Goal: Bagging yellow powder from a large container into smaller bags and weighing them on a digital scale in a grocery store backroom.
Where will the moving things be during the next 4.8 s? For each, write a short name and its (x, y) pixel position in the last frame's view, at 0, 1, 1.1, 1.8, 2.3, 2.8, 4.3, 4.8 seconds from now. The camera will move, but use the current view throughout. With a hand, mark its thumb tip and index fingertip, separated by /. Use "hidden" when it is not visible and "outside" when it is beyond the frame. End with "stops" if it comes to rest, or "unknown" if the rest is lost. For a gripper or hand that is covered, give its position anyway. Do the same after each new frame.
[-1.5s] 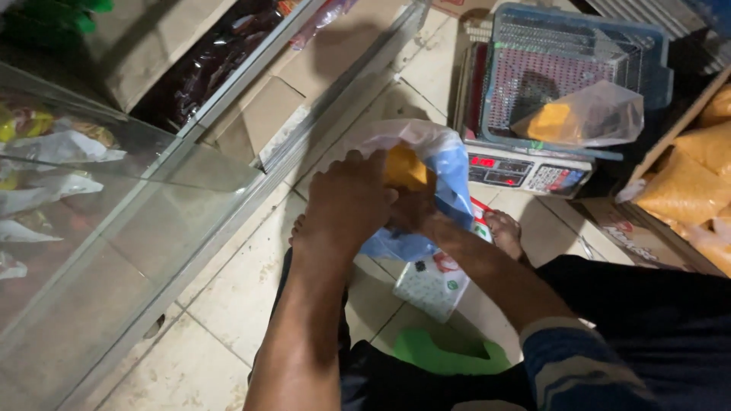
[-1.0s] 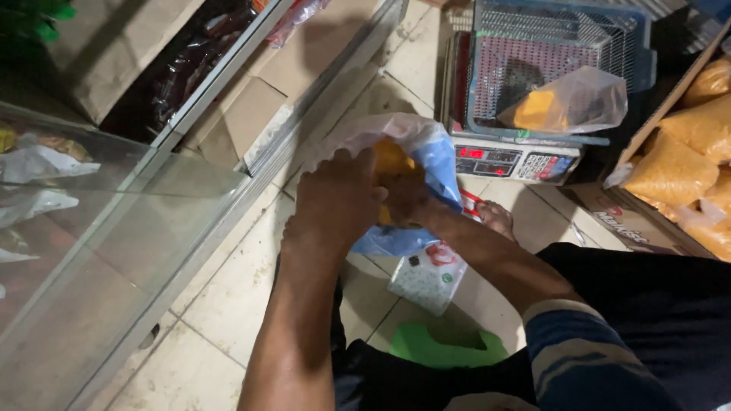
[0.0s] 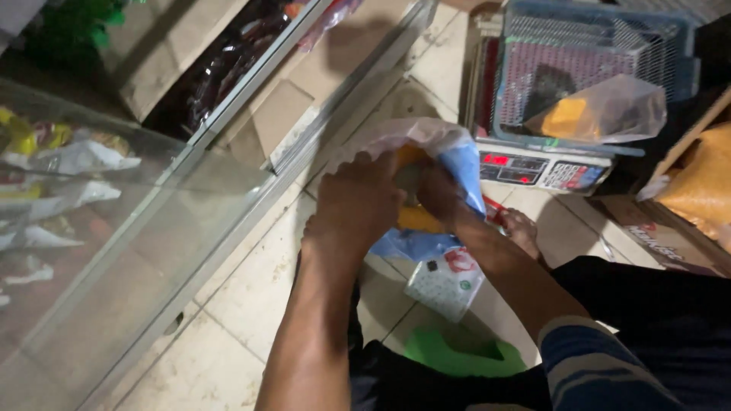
metal scoop: (409, 183) (406, 191) (405, 194) (404, 209) (632, 167) (667, 143) (549, 172) (405, 191)
left hand: (394, 190)/(385, 180) (396, 200)/(388, 178) (399, 201)/(389, 174) (389, 222)/(390, 187) (379, 231)/(395, 183) (384, 226)/(382, 189) (374, 217)/(375, 176) (376, 199)/(377, 173)
right hand: (429, 181)/(432, 181) (418, 195)/(424, 192) (418, 192)/(428, 190) (426, 215)/(434, 195) (664, 186)/(675, 172) (727, 147)/(730, 142) (582, 194)/(603, 168) (415, 196)/(417, 175)

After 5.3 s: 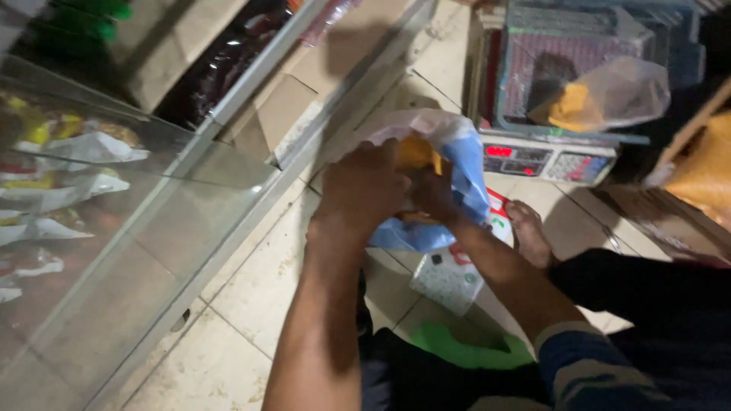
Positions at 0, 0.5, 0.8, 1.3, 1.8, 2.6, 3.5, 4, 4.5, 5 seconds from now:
metal scoop: (413, 183) (403, 195) (401, 195) (556, 172) (728, 116) (696, 115) (698, 103) (713, 109) (715, 107) (706, 100)
left hand: (392, 177)/(392, 163) (395, 195)/(394, 160) (393, 201)/(388, 177) (384, 211)/(383, 186) (393, 215)/(404, 175) (397, 211)/(402, 174) (397, 211)/(405, 175) (399, 209)/(410, 169) stops
right hand: (410, 186)/(412, 181) (415, 198)/(423, 191) (415, 211)/(422, 197) (599, 184)/(597, 168) outside outside outside (723, 116)/outside outside outside

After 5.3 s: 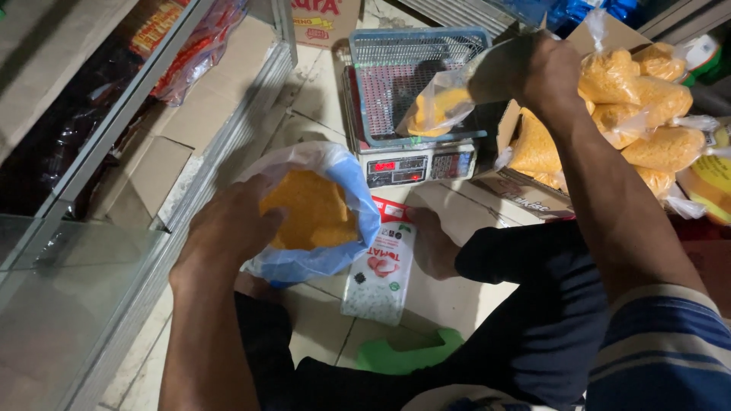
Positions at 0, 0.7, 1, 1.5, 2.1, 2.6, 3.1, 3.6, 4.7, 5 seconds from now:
metal scoop: (500, 71) (502, 64) (445, 99) (304, 213) (312, 213) (344, 189) (512, 84) (502, 84) (509, 76) (398, 137)
left hand: (273, 220)/(275, 177) (268, 219)/(270, 180) (267, 219)/(266, 179) (271, 213)/(264, 192) (256, 209)/(259, 186) (261, 222)/(257, 197) (259, 229)/(263, 192) (263, 228)/(266, 194) (266, 228)/(269, 192) (271, 225)/(265, 198)
right hand: (513, 76)/(536, 43) (517, 61)/(537, 41) (468, 107)/(485, 82) (296, 211)/(296, 201) (325, 220)/(328, 190) (375, 193)/(376, 181) (526, 98)/(538, 87) (522, 94)/(543, 72) (523, 82)/(543, 74) (429, 147)/(433, 138)

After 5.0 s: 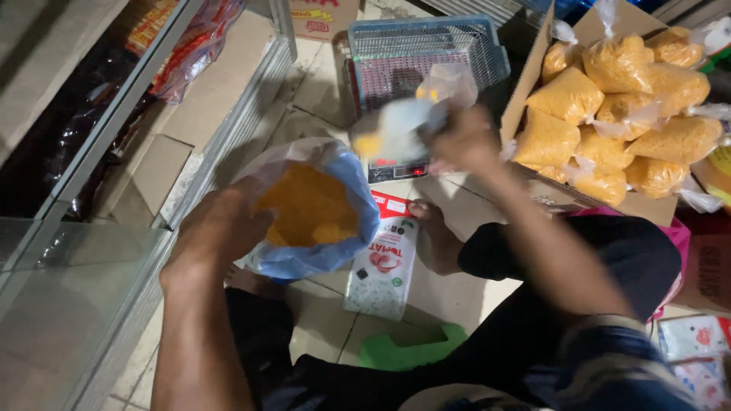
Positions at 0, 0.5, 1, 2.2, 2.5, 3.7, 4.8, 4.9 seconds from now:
metal scoop: (396, 129) (310, 216) (311, 228) stops
small clear plastic bag of yellow powder: (445, 87) (445, 87) (445, 87) (447, 86) (486, 78) (393, 249) stops
left hand: (269, 219)/(264, 192) (263, 214)/(252, 199) (257, 191)/(228, 127) (428, 66)/(430, 67) (480, 47)/(471, 56) (376, 247)/(371, 260) (372, 258)/(372, 247) (372, 254)/(376, 250)
right hand: (428, 139)/(433, 129) (326, 209)/(331, 196) (502, 93)/(503, 71) (472, 62)/(466, 61) (520, 48)/(505, 59) (419, 249)/(419, 245) (422, 230)/(425, 217) (429, 221)/(430, 214)

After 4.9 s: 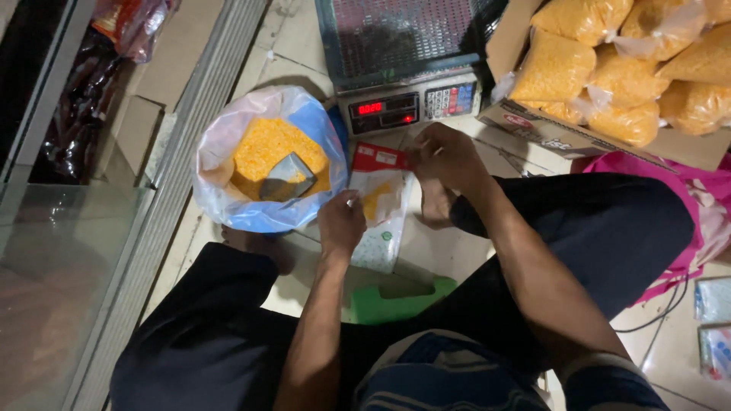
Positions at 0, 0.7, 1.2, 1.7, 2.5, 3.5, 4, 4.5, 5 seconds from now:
small clear plastic bag of yellow powder: (378, 199) (377, 194) (388, 204) (380, 189) (385, 144) (413, 161) (385, 160) (382, 154) (373, 170)
left hand: (354, 200)/(359, 196) (392, 215)/(358, 191) (397, 198)/(388, 190) (385, 192)/(382, 188) (384, 167)/(384, 160) (439, 160)/(429, 159) (450, 190)/(417, 116) (376, 137)/(388, 112) (364, 156)/(367, 157)
right hand: (408, 161)/(412, 154) (383, 203)/(387, 193) (386, 210)/(390, 195) (377, 190)/(376, 179) (392, 142)/(390, 118) (404, 152)/(388, 173) (435, 172)/(419, 153) (412, 144)/(392, 114) (368, 142)/(376, 125)

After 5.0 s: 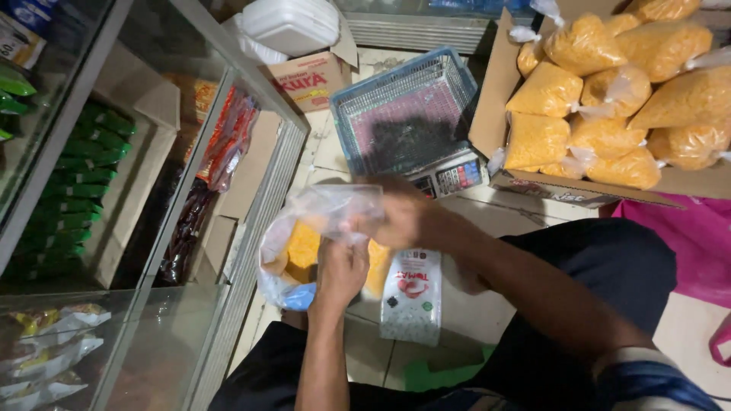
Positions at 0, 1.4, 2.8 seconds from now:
small clear plastic bag of yellow powder: (361, 245) (359, 253) (337, 288)
left hand: (362, 238)/(366, 238) (323, 229)/(347, 242) (300, 269)/(311, 283)
right hand: (349, 227)/(355, 216) (392, 280)/(363, 261) (378, 268)/(349, 261)

